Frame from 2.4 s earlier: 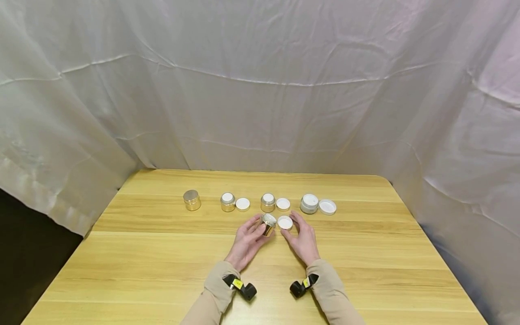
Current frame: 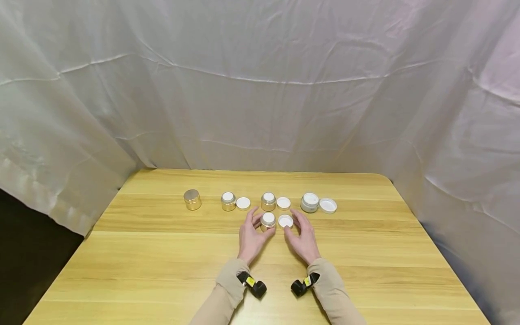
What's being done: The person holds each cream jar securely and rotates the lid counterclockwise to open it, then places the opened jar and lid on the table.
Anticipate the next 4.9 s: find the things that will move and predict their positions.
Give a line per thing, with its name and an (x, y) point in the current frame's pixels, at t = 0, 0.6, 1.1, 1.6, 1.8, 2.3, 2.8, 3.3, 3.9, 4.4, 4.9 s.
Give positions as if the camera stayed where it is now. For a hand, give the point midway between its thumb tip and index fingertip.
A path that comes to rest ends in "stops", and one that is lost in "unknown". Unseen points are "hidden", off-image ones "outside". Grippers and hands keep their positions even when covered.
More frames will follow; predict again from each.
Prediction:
gold jar lid: (191, 194) (191, 194) (191, 194) (191, 194) (191, 194) (191, 194) (191, 194) (191, 194) (192, 194) (195, 199) (196, 203)
left hand: (268, 218) (269, 216) (268, 216) (256, 218) (251, 216) (222, 210) (195, 198) (196, 196) (192, 197) (194, 200) (196, 204)

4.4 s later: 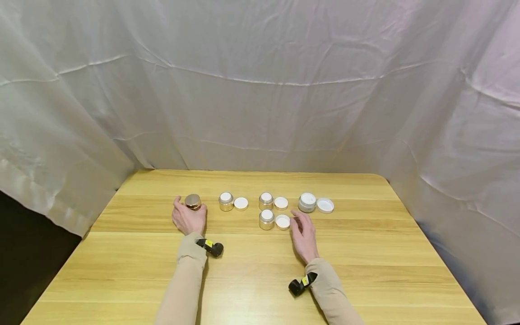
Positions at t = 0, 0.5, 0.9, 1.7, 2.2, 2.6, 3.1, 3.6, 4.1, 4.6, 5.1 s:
gold cream jar: (193, 205) (195, 209) (197, 212) (208, 218) (212, 217) (219, 215) (221, 214) (237, 217) (250, 224) (262, 228) (265, 233)
gold jar lid: (193, 200) (194, 203) (196, 207) (209, 213) (211, 211) (218, 208) (220, 204) (237, 208) (250, 214) (266, 220) (269, 226)
left hand: (192, 201) (194, 204) (196, 208) (208, 214) (216, 215) (226, 214) (223, 208) (234, 212) (251, 220) (262, 224) (264, 225)

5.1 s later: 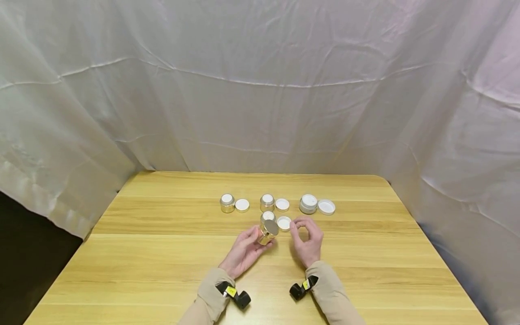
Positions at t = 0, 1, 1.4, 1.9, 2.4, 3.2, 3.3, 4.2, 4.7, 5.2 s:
right hand: (294, 226) (270, 235) (269, 235) (269, 235) (269, 235) stops

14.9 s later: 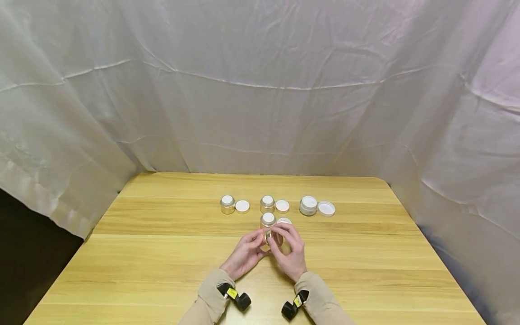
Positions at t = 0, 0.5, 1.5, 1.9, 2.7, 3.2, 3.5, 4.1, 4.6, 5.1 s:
gold cream jar: (266, 241) (266, 241) (266, 240) (266, 241) (266, 240) (266, 239) (265, 239) (258, 234) (250, 228) (240, 226)
left hand: (271, 232) (271, 232) (271, 232) (270, 232) (268, 231) (268, 230) (267, 230) (256, 225) (246, 221) (234, 219)

